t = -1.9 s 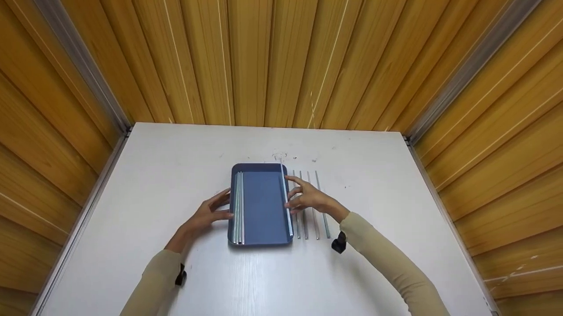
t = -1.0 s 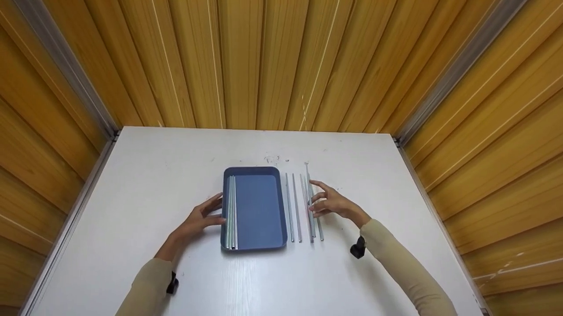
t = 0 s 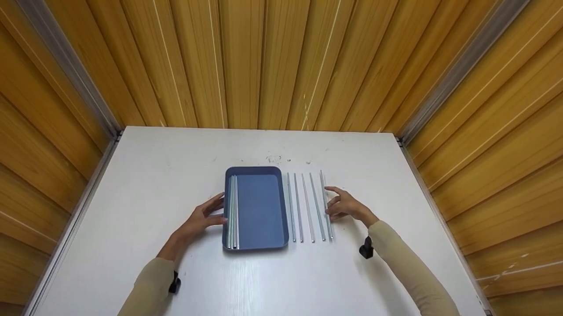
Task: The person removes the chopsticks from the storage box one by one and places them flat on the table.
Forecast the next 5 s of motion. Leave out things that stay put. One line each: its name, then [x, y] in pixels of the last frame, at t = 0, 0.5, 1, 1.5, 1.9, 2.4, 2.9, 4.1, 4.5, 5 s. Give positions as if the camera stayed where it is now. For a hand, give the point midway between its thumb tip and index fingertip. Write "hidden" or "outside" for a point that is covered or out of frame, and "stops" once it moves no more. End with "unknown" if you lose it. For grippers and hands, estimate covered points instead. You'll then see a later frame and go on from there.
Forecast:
right hand: [331, 203] [330, 205] [331, 204] [326, 196] [310, 194] [286, 192] [260, 202] [245, 208] [245, 209] [251, 209]

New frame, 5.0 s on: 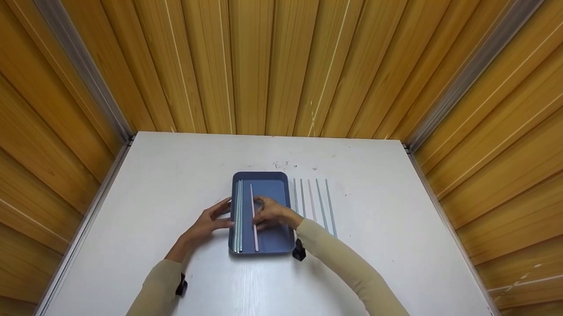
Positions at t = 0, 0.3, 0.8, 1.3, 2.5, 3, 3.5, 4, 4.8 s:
pink chopstick: [253, 217] [260, 214] [271, 209] [287, 207] [333, 208] [340, 210] stops
right hand: [258, 214] [264, 210] [275, 205] [290, 201] [339, 204] [344, 207] [345, 210] [344, 209] [328, 198]

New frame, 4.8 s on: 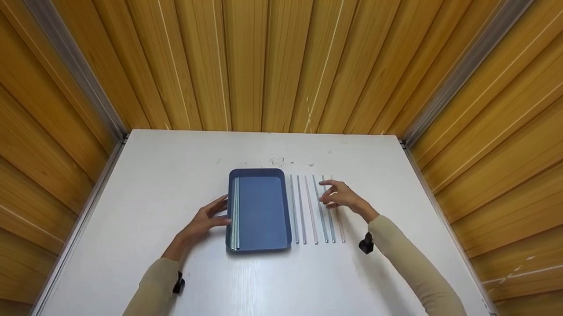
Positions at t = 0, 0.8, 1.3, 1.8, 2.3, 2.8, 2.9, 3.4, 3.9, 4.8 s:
light blue chopstick: [238, 213] [238, 213] [238, 213] [238, 213] [240, 213] [245, 212] [245, 213] [251, 211] [261, 205] [315, 183]
right hand: [325, 194] [278, 203] [254, 210] [248, 209] [245, 213] [248, 215] [248, 214] [255, 211] [266, 204] [320, 183]

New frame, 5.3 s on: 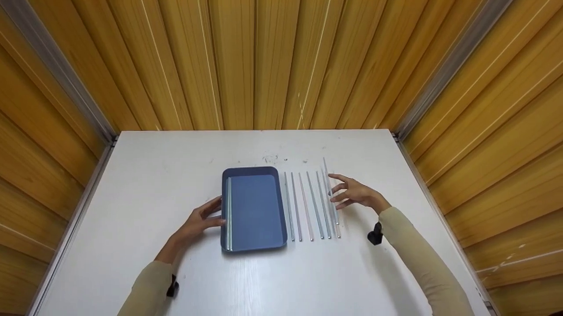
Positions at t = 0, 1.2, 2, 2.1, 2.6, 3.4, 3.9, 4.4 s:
light blue chopstick: [331, 190] [343, 202] stops
right hand: [336, 190] [346, 203] [343, 196] [337, 195] [303, 194] [249, 213] [240, 205] [238, 208]

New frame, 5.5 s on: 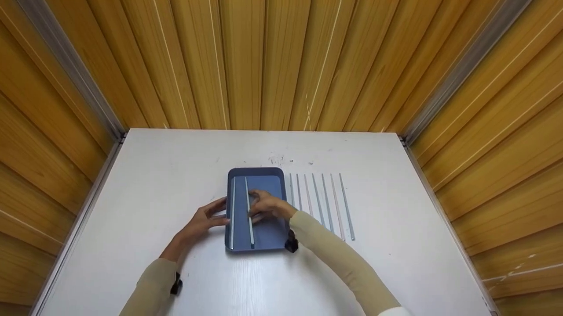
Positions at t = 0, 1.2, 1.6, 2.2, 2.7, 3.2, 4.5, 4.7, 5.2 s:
pale green chopstick: [249, 210] [296, 196] [312, 197] [344, 199] [353, 204] [359, 207] stops
right hand: [253, 207] [300, 191] [316, 191] [348, 195] [357, 200] [363, 203] [360, 201] [354, 196] [324, 192]

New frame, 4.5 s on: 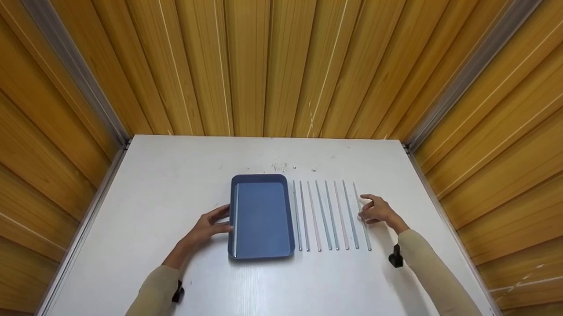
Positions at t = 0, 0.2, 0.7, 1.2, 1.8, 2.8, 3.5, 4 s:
pale green chopstick: [236, 219] [236, 219] [236, 219] [236, 219] [236, 219] [240, 220] [254, 219] [273, 215]
right hand: [364, 208] [357, 204] [327, 199] [291, 203] [253, 212] [244, 216] [256, 217] [275, 210]

